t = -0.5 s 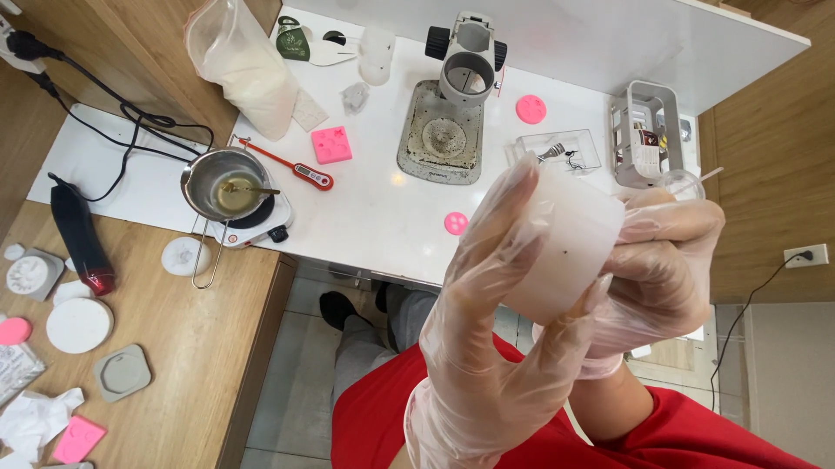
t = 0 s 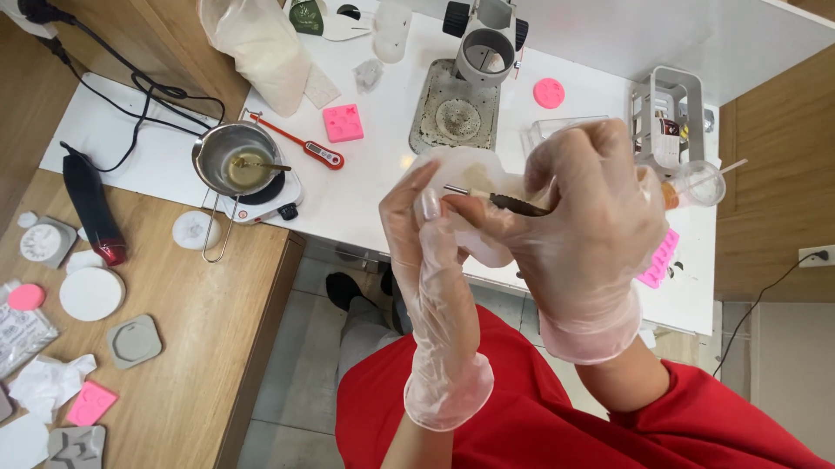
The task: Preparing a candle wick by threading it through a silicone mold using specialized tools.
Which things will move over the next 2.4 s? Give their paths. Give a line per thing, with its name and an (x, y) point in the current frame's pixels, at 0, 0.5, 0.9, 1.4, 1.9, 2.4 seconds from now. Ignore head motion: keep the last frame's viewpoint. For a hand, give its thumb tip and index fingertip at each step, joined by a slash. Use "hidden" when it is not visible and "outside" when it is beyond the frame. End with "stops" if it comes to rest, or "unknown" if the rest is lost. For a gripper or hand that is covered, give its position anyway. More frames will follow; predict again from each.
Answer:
translucent white silicone mold: (467, 198) (451, 192) (440, 192) (422, 193) (376, 211) (362, 300)
dark-handled metal piercing tool: (515, 205) (486, 190) (487, 186) (461, 192) (574, 172) (562, 135)
left hand: (433, 210)/(432, 167) (405, 208)/(397, 167) (453, 219)/(409, 164) (445, 215)/(398, 173) (387, 219)/(346, 198) (356, 309)/(341, 287)
right hand: (455, 191)/(547, 176) (451, 209)/(500, 154) (481, 167)/(501, 159) (457, 193)/(463, 166) (585, 172)/(578, 172) (570, 139)/(570, 135)

